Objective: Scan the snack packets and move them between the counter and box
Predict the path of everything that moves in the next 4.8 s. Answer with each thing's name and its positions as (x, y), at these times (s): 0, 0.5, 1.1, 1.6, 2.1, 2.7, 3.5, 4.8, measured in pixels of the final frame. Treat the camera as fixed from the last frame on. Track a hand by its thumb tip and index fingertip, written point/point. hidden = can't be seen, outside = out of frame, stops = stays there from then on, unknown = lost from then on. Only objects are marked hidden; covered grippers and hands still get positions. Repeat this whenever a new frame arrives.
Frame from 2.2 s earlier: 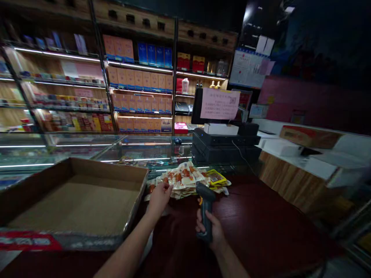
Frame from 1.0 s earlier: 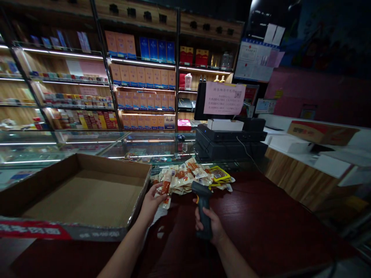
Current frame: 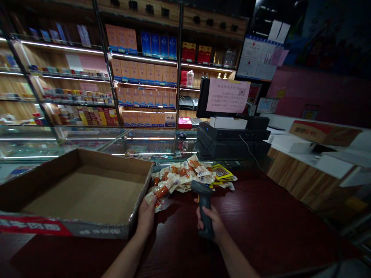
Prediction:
dark gray handheld barcode scanner: (204, 202) (203, 204) (196, 206) (192, 204) (147, 196) (173, 195) (198, 201) (188, 208)
white and orange snack packet: (162, 192) (164, 193) (162, 193) (163, 195) (108, 184) (119, 189) (132, 196) (132, 196)
white and orange snack packet: hidden hidden hidden hidden hidden hidden (164, 179) (161, 188)
left hand: (157, 195)/(158, 192) (158, 195)/(158, 193) (156, 195)/(158, 193) (158, 197)/(159, 195) (102, 186)/(99, 180) (137, 179)/(138, 175) (163, 182)/(163, 186) (154, 190)/(156, 190)
right hand: (203, 206)/(197, 202) (201, 212)/(197, 202) (189, 215)/(190, 208) (187, 213)/(187, 202) (139, 205)/(146, 199) (166, 203)/(171, 199) (193, 208)/(190, 196) (184, 215)/(180, 207)

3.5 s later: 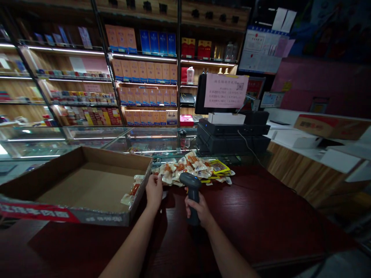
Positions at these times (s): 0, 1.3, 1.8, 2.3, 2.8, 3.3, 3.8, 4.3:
dark gray handheld barcode scanner: (193, 193) (182, 200) (158, 189) (152, 189) (195, 189) (199, 190) (195, 192) (192, 194)
white and orange snack packet: (163, 175) (159, 184) (126, 168) (122, 176) stops
white and orange snack packet: hidden hidden hidden hidden hidden (173, 176) (161, 179) (159, 180)
left hand: (161, 177)/(160, 180) (152, 184)/(154, 184) (105, 174)/(108, 174) (92, 174)/(86, 168) (174, 177)/(179, 182) (178, 173)/(177, 174) (150, 185)/(150, 185) (149, 187)/(149, 187)
right hand: (187, 200)/(186, 189) (178, 205)/(176, 199) (151, 197)/(156, 190) (144, 198)/(148, 188) (188, 194)/(189, 193) (193, 195)/(193, 188) (190, 197)/(188, 189) (187, 199)/(187, 193)

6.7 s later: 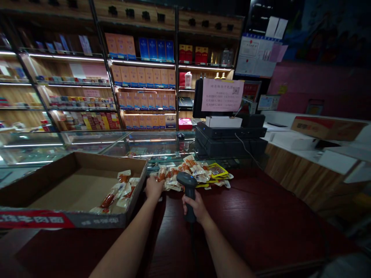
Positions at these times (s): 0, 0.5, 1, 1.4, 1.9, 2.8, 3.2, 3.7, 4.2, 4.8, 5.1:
dark gray handheld barcode scanner: (189, 192) (188, 194) (187, 195) (187, 196) (183, 195) (147, 194) (180, 189) (186, 191) (187, 191) (184, 194) (184, 195)
white and orange snack packet: (161, 177) (158, 185) (157, 186) (157, 185) (161, 185) (126, 188) (107, 189) stops
white and orange snack packet: hidden hidden hidden hidden hidden hidden hidden (160, 178) (157, 182) stops
left hand: (164, 180)/(159, 179) (157, 190)/(154, 186) (156, 191)/(154, 186) (156, 191)/(154, 185) (159, 188)/(158, 183) unknown
right hand: (184, 197)/(183, 189) (182, 200)/(182, 193) (182, 202)/(182, 195) (182, 202)/(182, 196) (178, 199)/(178, 195) (139, 200)/(145, 199) (173, 194)/(176, 192) (180, 196)/(184, 196) (181, 196)/(182, 192) (180, 201)/(180, 195) (180, 201)/(180, 196)

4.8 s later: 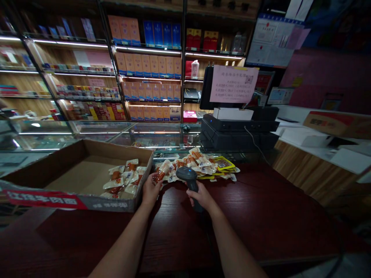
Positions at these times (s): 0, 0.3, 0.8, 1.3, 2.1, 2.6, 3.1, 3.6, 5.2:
dark gray handheld barcode scanner: (191, 185) (191, 185) (190, 184) (147, 177) (188, 181) (193, 184) (194, 184) (192, 186) (164, 183)
white and orange snack packet: (160, 175) (162, 174) (165, 174) (113, 165) (90, 183) stops
white and orange snack packet: hidden hidden hidden hidden (158, 172) (158, 168) (160, 174) (160, 174) (115, 173)
left hand: (162, 180)/(158, 174) (162, 181)/(159, 175) (166, 178)/(161, 172) (115, 168)/(110, 165) (160, 174)/(160, 176) (157, 170)/(159, 171) (155, 177)/(155, 175) (154, 177)/(155, 175) (126, 165)/(122, 160)
right hand: (186, 191)/(186, 185) (186, 191)/(187, 186) (184, 188)/(187, 187) (141, 185)/(145, 179) (182, 185)/(184, 184) (188, 187)/(189, 183) (189, 189)/(189, 184) (188, 191)/(188, 186) (158, 188)/(160, 182)

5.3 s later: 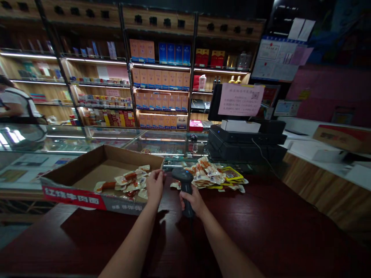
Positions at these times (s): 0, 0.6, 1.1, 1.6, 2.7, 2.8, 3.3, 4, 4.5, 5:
dark gray handheld barcode scanner: (185, 188) (207, 193) (200, 199) (199, 200) (171, 185) (168, 185) (183, 187) (199, 193) (195, 197) (194, 197)
white and orange snack packet: hidden (181, 179) (179, 176) (179, 178) (138, 164) (137, 166) (143, 188) stops
left hand: (162, 172)/(162, 171) (190, 178)/(188, 182) (171, 182)/(170, 184) (171, 184)/(171, 186) (131, 173)/(127, 173) (129, 175)/(121, 174) (161, 173)/(160, 171) (178, 184)/(177, 187) (170, 181)/(170, 181) (169, 182)/(169, 181)
right hand: (180, 193)/(181, 189) (203, 197)/(202, 190) (197, 206)/(194, 198) (196, 206)/(194, 200) (166, 189)/(166, 182) (163, 189)/(163, 182) (177, 191)/(179, 186) (195, 196)/(194, 191) (191, 203)/(190, 196) (190, 203)/(189, 197)

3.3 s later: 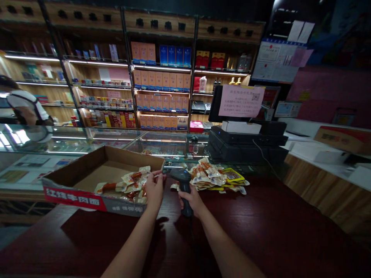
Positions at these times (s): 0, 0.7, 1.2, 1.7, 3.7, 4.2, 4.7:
dark gray handheld barcode scanner: (184, 188) (200, 194) (196, 198) (195, 198) (203, 196) stops
white and orange snack packet: hidden (182, 181) (179, 179) (179, 179) (145, 186) stops
left hand: (162, 174)/(161, 172) (179, 185)/(177, 188) (171, 182)/(171, 183) (170, 183)/(170, 182) (177, 183)/(177, 185) unknown
right hand: (178, 192)/(180, 187) (195, 198)/(195, 192) (192, 204)/(191, 198) (191, 205)/(190, 198) (198, 199)/(197, 192) stops

